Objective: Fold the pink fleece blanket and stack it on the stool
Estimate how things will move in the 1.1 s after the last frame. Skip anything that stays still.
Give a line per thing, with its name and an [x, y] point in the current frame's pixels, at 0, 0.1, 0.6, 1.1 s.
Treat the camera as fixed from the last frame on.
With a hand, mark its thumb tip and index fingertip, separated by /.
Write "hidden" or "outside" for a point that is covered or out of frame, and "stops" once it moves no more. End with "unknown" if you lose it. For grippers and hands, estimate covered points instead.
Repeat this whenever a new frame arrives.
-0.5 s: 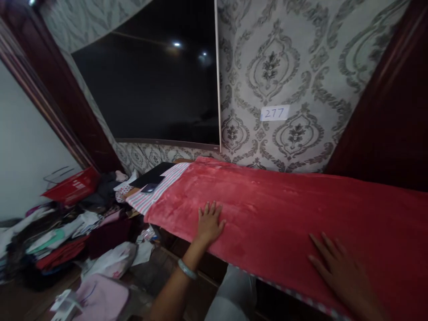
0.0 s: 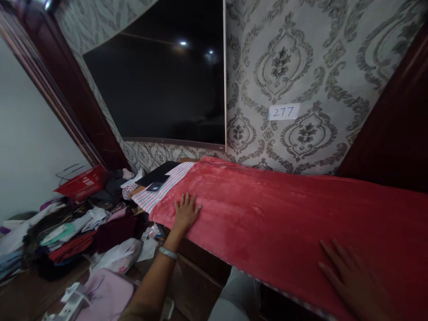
left hand: [199, 207]/[194, 197] [193, 205]/[188, 195] [179, 201]/[173, 194] [199, 205]/[197, 194]

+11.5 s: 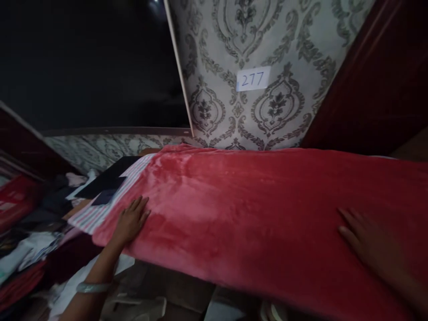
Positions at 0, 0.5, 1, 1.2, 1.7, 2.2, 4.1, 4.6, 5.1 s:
pink fleece blanket: [271, 218] [275, 222] [274, 225] [272, 226] [263, 215] [263, 215] [277, 183] [272, 183] [292, 179]
left hand: [148, 210]/[148, 199] [122, 209]/[117, 212] [116, 207]/[113, 207] [106, 210]/[103, 215] [182, 203]/[182, 189] [203, 201]/[197, 187] [276, 191]/[276, 180] stops

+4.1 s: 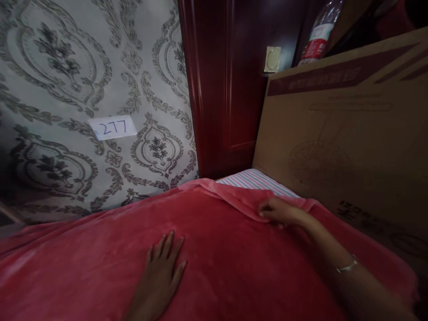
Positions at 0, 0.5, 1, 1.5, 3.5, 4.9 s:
pink fleece blanket: [167, 259] [171, 254] [164, 263] [163, 252] hidden outside
left hand: [180, 260]/[182, 239] [180, 259]/[182, 239] [181, 260]/[182, 240] [180, 260]/[182, 240] [181, 270]/[183, 244] [140, 285]/[144, 258]
right hand: [261, 206]/[261, 209] [264, 198]/[269, 192] [253, 208]/[243, 212] [261, 161]/[252, 154] unknown

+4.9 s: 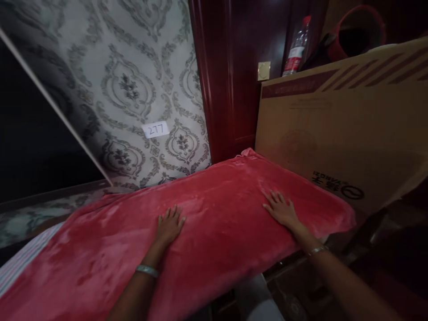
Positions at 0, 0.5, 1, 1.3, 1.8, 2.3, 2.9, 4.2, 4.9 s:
left hand: [182, 219]/[181, 209] [107, 279]/[104, 265] [111, 276]/[104, 266] [178, 229]/[175, 216] [186, 219]/[182, 210] [177, 219]/[171, 213] [90, 255]/[77, 256] [164, 222]/[162, 213] [163, 223]/[162, 214]

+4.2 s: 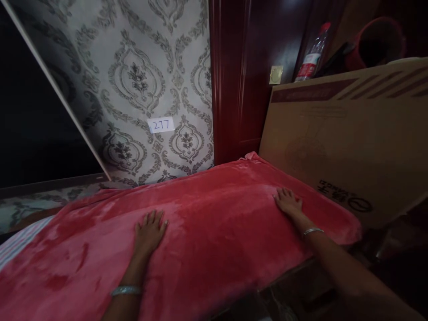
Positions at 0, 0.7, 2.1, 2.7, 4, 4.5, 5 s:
pink fleece blanket: [194, 241] [194, 241] [194, 235] [190, 236] [193, 241] [185, 238] [183, 237]
left hand: [163, 223]/[160, 213] [162, 224]/[160, 214] [185, 205]/[187, 210] [161, 211]/[162, 212] [132, 229]/[138, 229] [135, 220]/[133, 225] [137, 221]/[127, 231]
right hand: [273, 194]/[273, 189] [216, 198]/[215, 191] [206, 205]/[203, 206] [212, 203]/[208, 206] [213, 205]/[209, 207] [211, 204]/[209, 210] [207, 210]/[211, 212]

